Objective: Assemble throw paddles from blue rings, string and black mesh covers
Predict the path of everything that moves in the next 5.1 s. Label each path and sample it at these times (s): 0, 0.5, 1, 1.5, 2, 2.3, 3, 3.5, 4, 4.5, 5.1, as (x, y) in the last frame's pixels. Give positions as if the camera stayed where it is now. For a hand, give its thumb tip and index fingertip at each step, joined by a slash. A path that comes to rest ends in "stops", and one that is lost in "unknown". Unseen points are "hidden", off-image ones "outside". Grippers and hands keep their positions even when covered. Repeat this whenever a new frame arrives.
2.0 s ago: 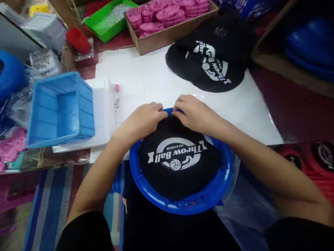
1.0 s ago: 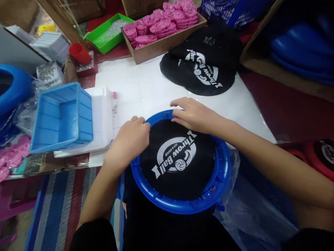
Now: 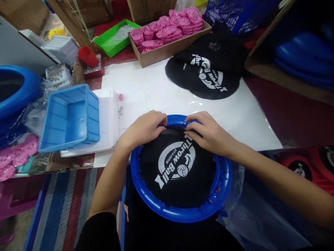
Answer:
left hand: (165, 127)/(165, 128) (165, 122)/(169, 124) (166, 122)/(169, 123) (165, 128)/(169, 129) (169, 137)/(169, 134) (171, 140)/(167, 135) (167, 124)/(168, 127) (165, 125)/(171, 127) (166, 125)/(171, 128) (166, 128)/(170, 131) (173, 125)/(173, 127)
right hand: (186, 131)/(186, 134) (186, 125)/(185, 123) (189, 124)/(187, 126) (194, 132)/(191, 135) (191, 134)/(189, 137) (195, 134)/(192, 137) (195, 127)/(191, 129) (195, 125)/(192, 127) (196, 127)/(192, 128) (197, 128)/(188, 131) (185, 126)/(187, 129)

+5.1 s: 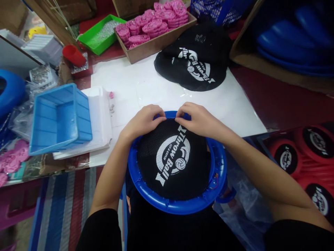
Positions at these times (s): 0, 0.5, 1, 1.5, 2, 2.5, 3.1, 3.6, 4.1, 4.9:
left hand: (165, 119)/(164, 121) (164, 115)/(163, 118) (164, 116)/(163, 118) (162, 118)/(162, 120) (150, 124)/(151, 130) (147, 127)/(146, 130) (159, 119)/(160, 123) stops
right hand: (176, 119)/(178, 121) (176, 115)/(178, 118) (177, 116)/(178, 118) (176, 116)/(175, 115) (193, 133)/(185, 124) (178, 119)/(167, 120) (164, 118)/(165, 121) (164, 116)/(165, 118) stops

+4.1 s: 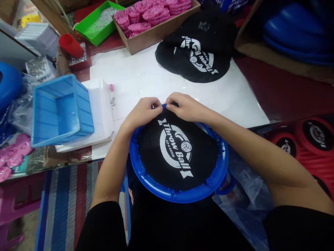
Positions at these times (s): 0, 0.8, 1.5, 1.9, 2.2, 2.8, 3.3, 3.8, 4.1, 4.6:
blue ring with black mesh cover: (178, 152) (179, 152) (179, 149) (175, 141) (183, 151) stops
left hand: (161, 109)/(161, 112) (161, 110)/(162, 113) (155, 115)/(158, 114) (153, 138)/(171, 125) (164, 143)/(175, 134) (159, 118)/(162, 120) (156, 119)/(159, 119) (162, 119)/(163, 122) (162, 118)/(163, 119) (159, 115)/(158, 114)
right hand: (166, 107)/(168, 109) (168, 106)/(168, 109) (179, 111)/(171, 110) (190, 122)/(188, 114) (189, 125)/(188, 122) (182, 117)/(182, 118) (184, 109)/(184, 114) (185, 111)/(183, 114) (185, 109)/(184, 113) (183, 108)/(184, 112)

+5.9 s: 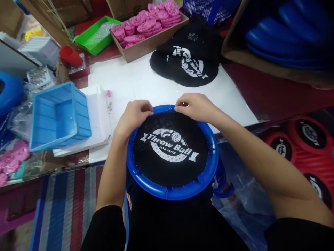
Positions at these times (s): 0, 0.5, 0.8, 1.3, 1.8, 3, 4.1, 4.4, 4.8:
left hand: (151, 114)/(153, 114) (150, 115)/(154, 115) (148, 115)/(156, 117) (156, 114)/(157, 117) (155, 110)/(156, 112) (156, 115)/(158, 115) (168, 109)/(169, 113) stops
right hand: (176, 108)/(176, 112) (177, 109)/(176, 112) (177, 109)/(176, 113) (166, 112)/(166, 114) (168, 109)/(168, 111) (174, 106)/(173, 109) stops

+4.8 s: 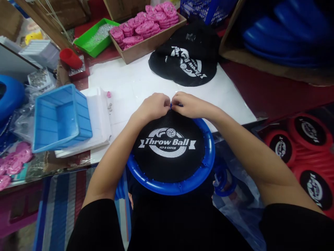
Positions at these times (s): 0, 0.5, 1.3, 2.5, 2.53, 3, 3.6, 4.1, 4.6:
blue ring with black mesh cover: (170, 149) (171, 149) (168, 151) (169, 151) (169, 151) (168, 148) (169, 146) (170, 142) (164, 146)
left hand: (166, 108)/(168, 110) (171, 112)/(173, 114) (171, 122)/(174, 113) (135, 169)/(127, 159) (136, 169)/(127, 159) (133, 172)/(131, 161) (131, 155)/(131, 157) (144, 168)/(144, 165) (151, 175)/(148, 161)
right hand: (172, 108)/(173, 110) (187, 112)/(184, 114) (188, 114)/(177, 117) (186, 114)/(176, 115) (185, 112)/(177, 113) (173, 111)/(172, 111) (172, 110)/(169, 112) (173, 109)/(172, 111) (171, 109)/(169, 111)

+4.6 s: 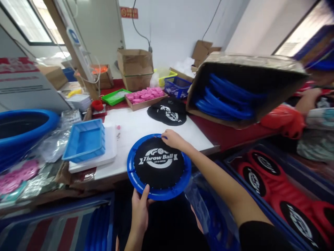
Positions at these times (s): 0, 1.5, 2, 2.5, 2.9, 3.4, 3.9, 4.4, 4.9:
blue ring with black mesh cover: (159, 165) hidden hidden (164, 154) (161, 151) (168, 152) (167, 151) (157, 146) (158, 140)
plain blue plastic ring: hidden (233, 91) (251, 82) (194, 121) (158, 146) (163, 147) (158, 145) (148, 139) (161, 120)
right hand: (163, 138)/(162, 140) (240, 86)/(237, 86) (251, 96)/(248, 98) unknown

